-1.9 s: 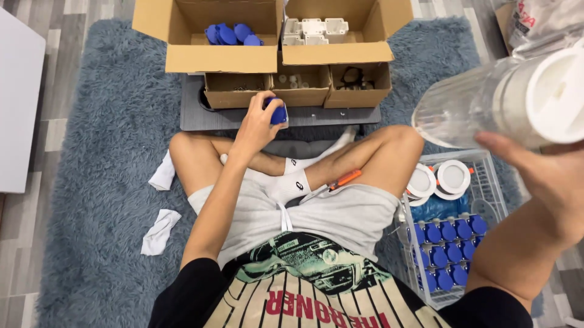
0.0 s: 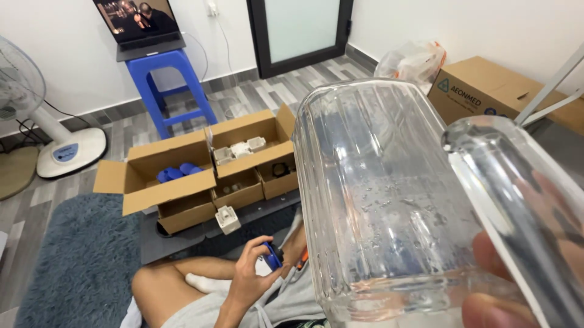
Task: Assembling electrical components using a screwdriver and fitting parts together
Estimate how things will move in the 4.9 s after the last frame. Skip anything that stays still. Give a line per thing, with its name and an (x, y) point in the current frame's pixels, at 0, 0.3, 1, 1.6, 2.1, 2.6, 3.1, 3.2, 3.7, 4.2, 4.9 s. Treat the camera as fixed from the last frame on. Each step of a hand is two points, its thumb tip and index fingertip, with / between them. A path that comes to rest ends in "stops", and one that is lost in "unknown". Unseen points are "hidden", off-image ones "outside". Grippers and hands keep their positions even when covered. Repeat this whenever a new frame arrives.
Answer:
clear water jug with white lid: hidden (386, 226) (441, 217) (375, 172) (369, 195) (354, 187) stops
blue and black flip-lid socket: (272, 256) (270, 258) (272, 270) (265, 264) (265, 259) (268, 253) (265, 251) (265, 252) (243, 246) (231, 249) (228, 256)
orange-handled screwdriver: (300, 262) (300, 262) (300, 262) (300, 262) (300, 262) (300, 262) (300, 262) (300, 262) (300, 262) (300, 262) (302, 274)
left hand: (285, 266)/(269, 252) (285, 267)/(266, 254) (289, 279)/(261, 266) (278, 275)/(258, 249) (279, 267)/(264, 249) (280, 262)/(266, 241) (276, 261)/(260, 237) (275, 262)/(260, 237) (258, 259)/(237, 236) (230, 253)/(233, 234) (213, 256)/(229, 245)

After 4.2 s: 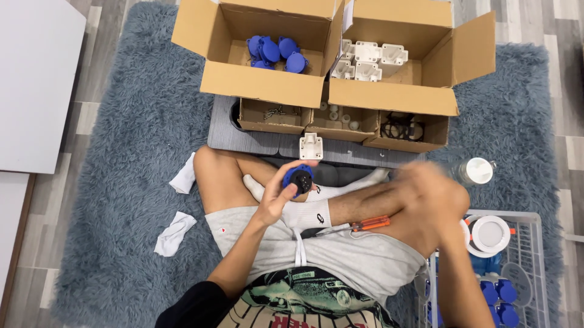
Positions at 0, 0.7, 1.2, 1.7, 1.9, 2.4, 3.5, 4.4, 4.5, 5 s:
blue and black flip-lid socket: (298, 180) (290, 182) (277, 204) (276, 228) (277, 242) (275, 251) (273, 249) (263, 241) (265, 237) (266, 233)
orange-handled screwdriver: (359, 226) (355, 236) (350, 246) (346, 275) (347, 292) (343, 298) (333, 280) (327, 281) (326, 279) (321, 281)
left hand: (296, 186)/(306, 162) (275, 175)/(296, 169) (283, 194)/(287, 193) (292, 222)/(290, 221) (294, 234)/(292, 234) (292, 246)/(290, 248) (296, 246)/(286, 247) (286, 233)/(277, 238) (286, 231)/(277, 237) (282, 221)/(280, 229)
right hand: (419, 195)/(413, 192) (360, 244)/(363, 232) (356, 253)/(357, 239) (352, 269)/(353, 257) (353, 279)/(353, 267) (354, 284)/(348, 273) (351, 275)/(347, 271) (332, 274)/(335, 263) (333, 272)/(336, 261) (327, 276)/(324, 269)

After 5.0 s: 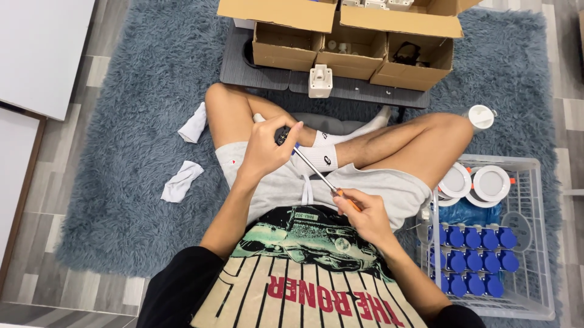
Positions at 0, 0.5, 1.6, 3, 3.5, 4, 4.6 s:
blue and black flip-lid socket: (286, 138) (278, 135) (272, 136) (324, 157) (322, 167) (322, 166) (327, 152)
orange-handled screwdriver: (334, 190) (331, 186) (325, 179) (353, 177) stops
left hand: (301, 124)/(298, 135) (294, 123)/(289, 133) (284, 127)/(279, 132) (320, 139)/(333, 148) (315, 143)/(333, 165) (315, 141)/(332, 149) (328, 158)/(330, 138)
right hand: (337, 198)/(335, 192) (332, 197)/(333, 187) (329, 189)/(329, 179) (316, 169)/(328, 139) (334, 169)/(332, 154) (310, 178)/(328, 150) (317, 172)/(338, 142)

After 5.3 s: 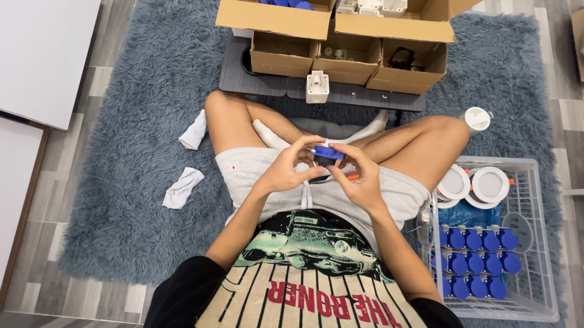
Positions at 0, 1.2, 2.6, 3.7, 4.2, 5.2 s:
left hand: (323, 171)/(324, 139) (326, 169)/(325, 143) (321, 159)/(322, 139) (325, 168)/(323, 141) (320, 162)/(321, 139) (323, 167)/(319, 133)
right hand: (326, 167)/(334, 145) (333, 163)/(334, 140) (327, 169)/(331, 147) (336, 164)/(336, 141) (329, 167)/(330, 152) (339, 159)/(340, 142)

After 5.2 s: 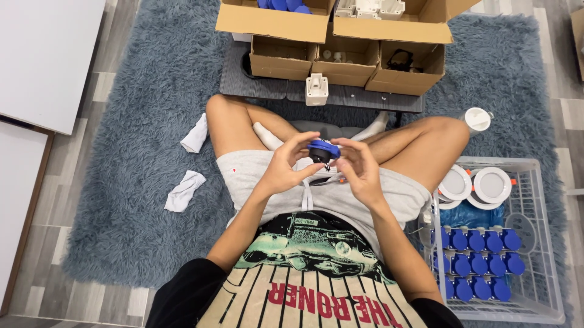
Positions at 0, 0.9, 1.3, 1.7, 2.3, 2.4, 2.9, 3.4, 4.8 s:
blue and black flip-lid socket: (322, 151) (278, 8) hidden hidden hidden hidden hidden hidden hidden
left hand: (324, 167)/(319, 134) (286, 15)/(281, 0) (284, 29)/(281, 22) (295, 88)/(294, 80) (326, 114)/(313, 91) (329, 118)/(317, 95) (381, 216)/(386, 217) (388, 254)/(387, 260) (327, 124)/(319, 99)
right hand: (340, 159)/(341, 142) (353, 140)/(373, 155) (358, 131)/(369, 137) (346, 117)/(350, 104) (334, 100)/(331, 98) (326, 98)/(324, 96) (325, 101)/(323, 96) (325, 102)/(322, 96) (328, 98)/(326, 94)

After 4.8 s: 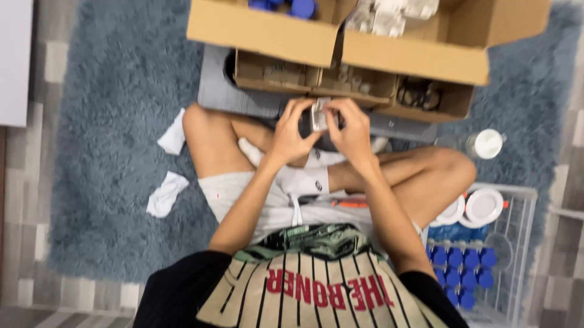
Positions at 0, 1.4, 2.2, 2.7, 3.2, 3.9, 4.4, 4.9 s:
right hand: (327, 107)/(325, 104) (319, 110)/(313, 109) (321, 111)/(314, 111) (321, 111)/(314, 111) (321, 110)/(315, 110) (320, 111)/(314, 110) (321, 110)/(316, 109) (320, 107)/(315, 105)

